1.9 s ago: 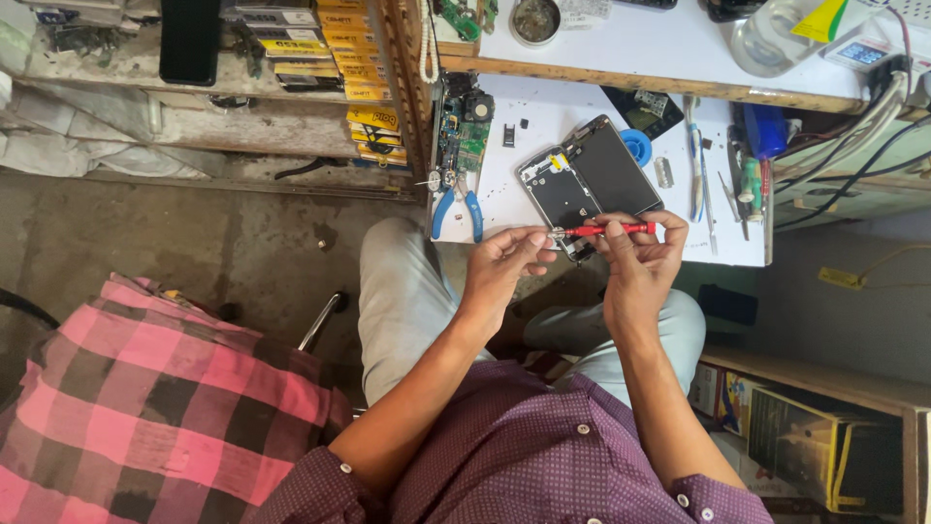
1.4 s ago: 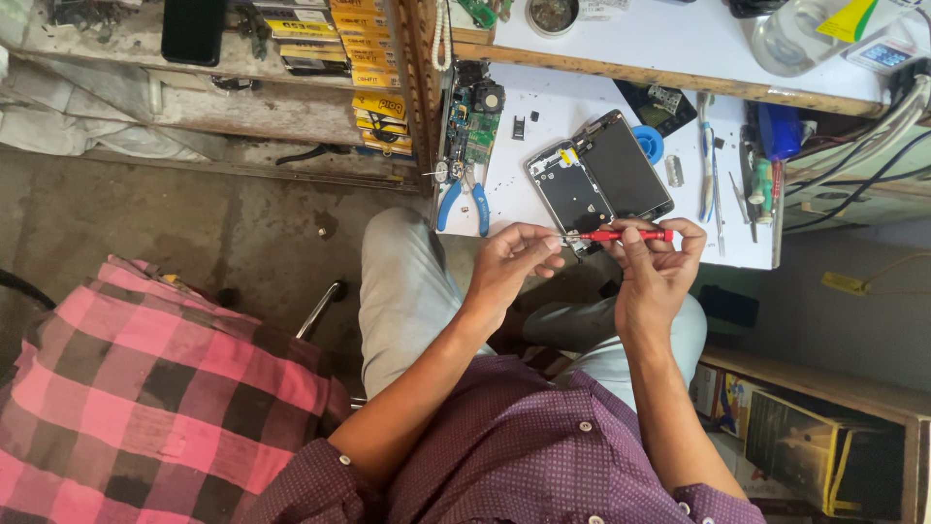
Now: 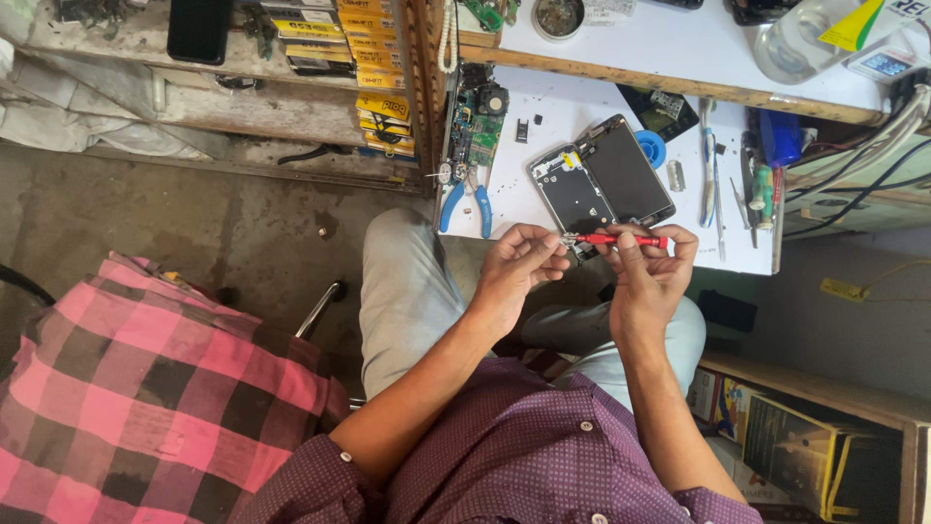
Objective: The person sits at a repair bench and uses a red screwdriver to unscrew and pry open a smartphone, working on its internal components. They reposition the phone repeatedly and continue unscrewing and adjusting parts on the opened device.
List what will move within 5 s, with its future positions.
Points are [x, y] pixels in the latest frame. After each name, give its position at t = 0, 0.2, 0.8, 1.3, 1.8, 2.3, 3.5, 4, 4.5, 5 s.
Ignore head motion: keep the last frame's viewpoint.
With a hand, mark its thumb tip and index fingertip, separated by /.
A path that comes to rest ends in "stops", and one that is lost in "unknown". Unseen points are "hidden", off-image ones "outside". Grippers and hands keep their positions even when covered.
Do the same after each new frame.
red screwdriver: [615, 240] [618, 241] [630, 206] [600, 150] [591, 153] [586, 150] [577, 145] [578, 146] [576, 147] [569, 145]
left hand: [549, 240]/[552, 240] [547, 237]/[551, 239] [569, 244]/[552, 217] [575, 250]/[562, 210] [574, 250]/[564, 211] [575, 250]/[564, 211] [585, 268]/[558, 211] stops
right hand: [627, 236]/[657, 230] [625, 239]/[655, 233] [634, 210]/[675, 189] [597, 157]/[629, 123] [590, 156]/[617, 125] [575, 151]/[602, 124] [561, 147]/[585, 124] [560, 146]/[587, 126] [559, 148]/[584, 129] [567, 149]/[576, 124]

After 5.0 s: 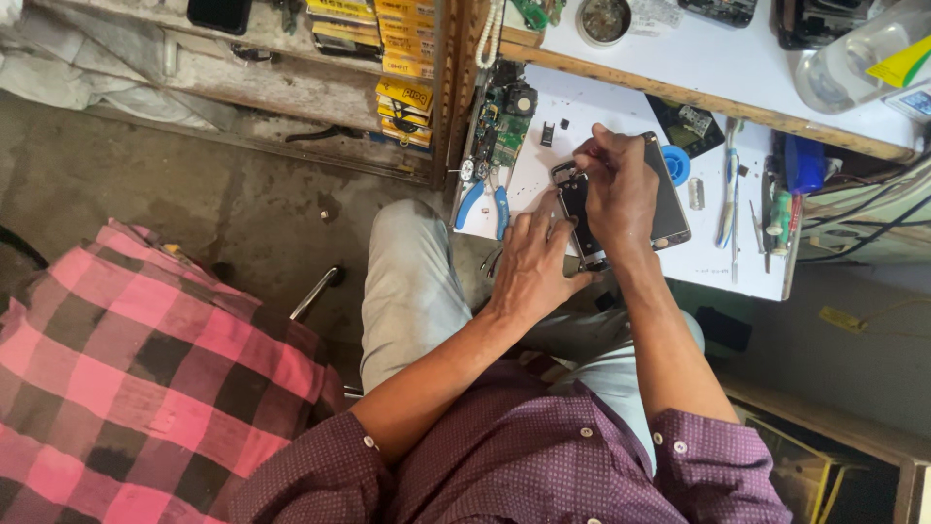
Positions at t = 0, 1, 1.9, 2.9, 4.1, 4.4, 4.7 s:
red screwdriver: [591, 151] [583, 223] [598, 242] [632, 268] [709, 236] [719, 245] [727, 241]
left hand: [590, 280]/[569, 222] [491, 210]/[480, 190] [518, 227]/[518, 217] [571, 269]/[569, 262] [588, 232]/[573, 150] [589, 241]/[567, 159] [593, 256]/[568, 182]
right hand: [588, 155]/[600, 131] [580, 229]/[593, 234] [612, 245]/[632, 236] [651, 266]/[669, 257] [716, 240]/[762, 224] [727, 245]/[777, 232] [734, 239]/[787, 231]

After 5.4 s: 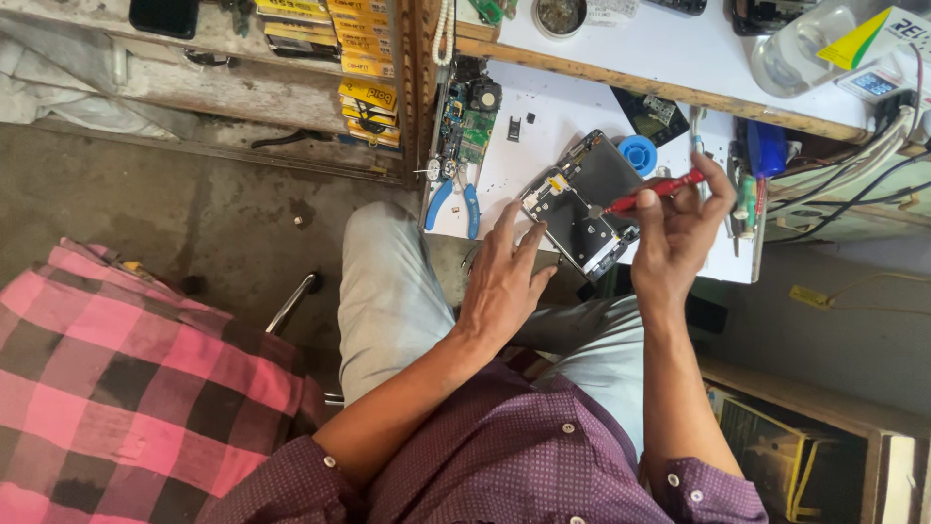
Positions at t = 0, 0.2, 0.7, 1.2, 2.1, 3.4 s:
red screwdriver: [644, 194] [635, 186] [602, 171] [628, 159] [573, 168] [562, 168]
right hand: [644, 193]/[694, 165] [634, 180]/[684, 149] [601, 175]/[648, 139] [638, 157]/[682, 126] [580, 170]/[603, 135] [554, 172]/[579, 147]

